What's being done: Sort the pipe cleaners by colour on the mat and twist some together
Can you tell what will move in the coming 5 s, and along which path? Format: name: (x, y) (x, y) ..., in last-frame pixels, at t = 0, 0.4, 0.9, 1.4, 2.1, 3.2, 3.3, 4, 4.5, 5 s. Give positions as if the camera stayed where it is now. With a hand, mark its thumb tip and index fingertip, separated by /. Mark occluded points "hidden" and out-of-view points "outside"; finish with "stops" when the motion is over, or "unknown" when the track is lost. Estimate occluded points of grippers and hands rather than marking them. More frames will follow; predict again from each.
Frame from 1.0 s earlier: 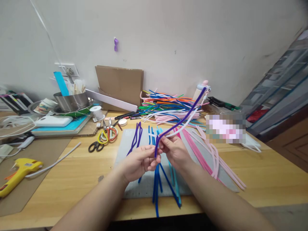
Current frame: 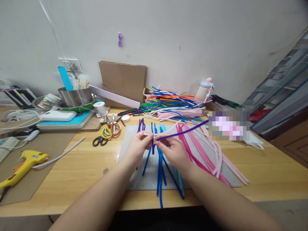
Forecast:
purple pipe cleaner: (166, 137) (166, 137) (175, 131) (174, 131) (174, 131) (172, 134) (172, 134) (175, 131) stops
white pipe cleaner: (173, 127) (155, 135) (162, 130) (163, 130) (162, 131) (159, 136) (159, 135) (163, 130) (165, 130) (165, 128)
left hand: (155, 134)/(153, 137) (159, 138)/(156, 138) (160, 141)/(158, 144) (160, 139)/(158, 143) (161, 140)/(158, 143) (160, 140)/(160, 146) (160, 140)/(161, 144) (161, 140)/(158, 150) (162, 140)/(162, 143) (162, 145)/(164, 146)
right hand: (156, 142)/(154, 140) (157, 143)/(158, 142) (163, 135)/(163, 131) (167, 134)/(165, 135) (165, 135)/(165, 135) (161, 139)/(161, 139) (162, 139)/(161, 139) (166, 133)/(166, 134) (168, 132)/(168, 133) (168, 131)/(168, 133)

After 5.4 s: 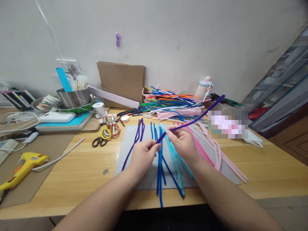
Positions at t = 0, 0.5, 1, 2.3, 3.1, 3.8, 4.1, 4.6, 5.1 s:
purple pipe cleaner: (174, 129) (172, 129) (167, 134) (159, 133) (158, 138) (158, 141) (158, 142) (158, 144) (155, 144)
white pipe cleaner: (164, 127) (163, 128) (160, 136) (152, 136) (153, 138) stops
left hand: (160, 144)/(160, 149) (162, 145)/(161, 138) (161, 142)/(160, 138) (158, 140)/(156, 141) (160, 143)/(158, 141) (161, 142)/(156, 141) (161, 142)/(157, 140) (161, 142)/(157, 139) (158, 141)/(160, 138)
right hand: (167, 131)/(166, 133) (167, 131)/(166, 132) (161, 137)/(160, 137) (163, 141)/(157, 137) (163, 141)/(158, 139) (161, 141)/(160, 143) (162, 140)/(159, 143) stops

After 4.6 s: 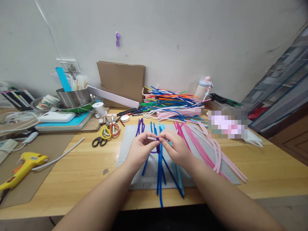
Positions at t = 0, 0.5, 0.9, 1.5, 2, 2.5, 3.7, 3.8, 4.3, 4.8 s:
purple pipe cleaner: (158, 144) (155, 144) (151, 141) (149, 142) (150, 143) (152, 138) (156, 142) (157, 144) (160, 146) (153, 140)
white pipe cleaner: (153, 139) (155, 139) (162, 134) (163, 127) (163, 126) (154, 114) (152, 118) (157, 120) (163, 122) (156, 118)
left hand: (162, 141)/(157, 138) (158, 141)/(161, 138) (152, 135)/(151, 135) (147, 132)/(146, 132) (148, 132)/(147, 132) (149, 135)/(147, 135) (154, 137)/(149, 139) (155, 138)/(151, 140) (158, 139)/(154, 142) (152, 135)/(150, 139)
right hand: (161, 139)/(159, 142) (160, 139)/(159, 144) (168, 138)/(164, 135) (151, 146)/(152, 146) (151, 146)/(147, 152) (156, 140)/(159, 147) (158, 143)/(155, 142) (157, 143)/(154, 139) (157, 144)/(157, 145) (157, 141)/(157, 143)

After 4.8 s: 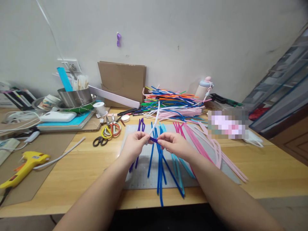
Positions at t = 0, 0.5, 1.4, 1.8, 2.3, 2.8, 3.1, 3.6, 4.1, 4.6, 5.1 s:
purple pipe cleaner: (154, 140) (154, 137) (155, 144) (153, 145) (152, 145) (153, 144) (161, 136) (164, 145) (158, 145) (159, 148) (163, 161)
white pipe cleaner: (157, 117) (156, 113) (150, 117) (145, 130) (146, 130) (145, 130) (142, 122) (130, 140) (125, 145) (121, 146) (110, 153)
left hand: (152, 135)/(151, 139) (151, 132)/(149, 135) (158, 145)/(154, 143) (158, 145)/(155, 147) (158, 144)/(155, 146) (160, 150)/(157, 142) (161, 152)/(160, 136) (167, 140)/(163, 142) (158, 139)/(154, 145) (160, 143)/(155, 149) (166, 159)/(159, 161)
right hand: (157, 140)/(157, 143) (156, 140)/(160, 145) (161, 148)/(164, 151) (160, 145)/(161, 149) (160, 148)/(159, 149) (162, 146)/(160, 148) (167, 137)/(166, 139) (163, 143)/(160, 144) (162, 150)/(160, 143) (163, 146)/(160, 144) (162, 142)/(162, 144)

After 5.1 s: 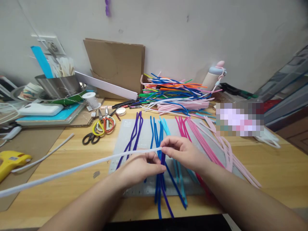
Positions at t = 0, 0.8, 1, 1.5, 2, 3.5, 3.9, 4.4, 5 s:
purple pipe cleaner: (163, 170) (145, 138) (149, 134) (149, 138) (160, 155) (161, 155) (163, 159) stops
white pipe cleaner: (91, 164) (192, 130) (200, 121) (197, 140) (207, 189) (192, 196) (191, 197) (186, 198) (186, 198)
left hand: (166, 167)/(158, 168) (145, 138)/(151, 134) (156, 145)/(157, 139) (155, 141)/(153, 144) (165, 158)/(162, 163) (164, 158)/(160, 160) (166, 162)/(162, 165) (165, 161)/(162, 166) (164, 159)/(160, 165)
right hand: (162, 148)/(161, 148) (162, 146)/(163, 147) (160, 147)/(161, 150) (155, 159)/(157, 157) (162, 150)/(163, 149) (161, 154)/(163, 153) (164, 159)/(162, 158) (162, 157)/(162, 156) (163, 156)/(162, 155)

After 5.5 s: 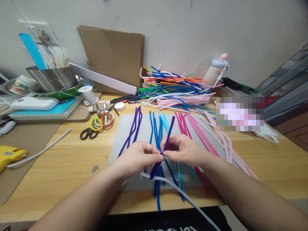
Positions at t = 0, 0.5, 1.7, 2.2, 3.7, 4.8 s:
purple pipe cleaner: (162, 155) (161, 152) (160, 148) (161, 149) (158, 158) (157, 157)
white pipe cleaner: (185, 196) (181, 195) (181, 193) (182, 193) (185, 189) (187, 190)
left hand: (165, 157)/(159, 163) (164, 155)/(160, 160) (162, 150)/(159, 154) (162, 151)/(160, 154) (164, 149)/(162, 153) (163, 156)/(161, 154)
right hand: (163, 154)/(162, 154) (163, 152)/(161, 150) (165, 147)/(161, 147) (163, 148)/(164, 146) (160, 151)/(162, 146) (159, 149)/(161, 148)

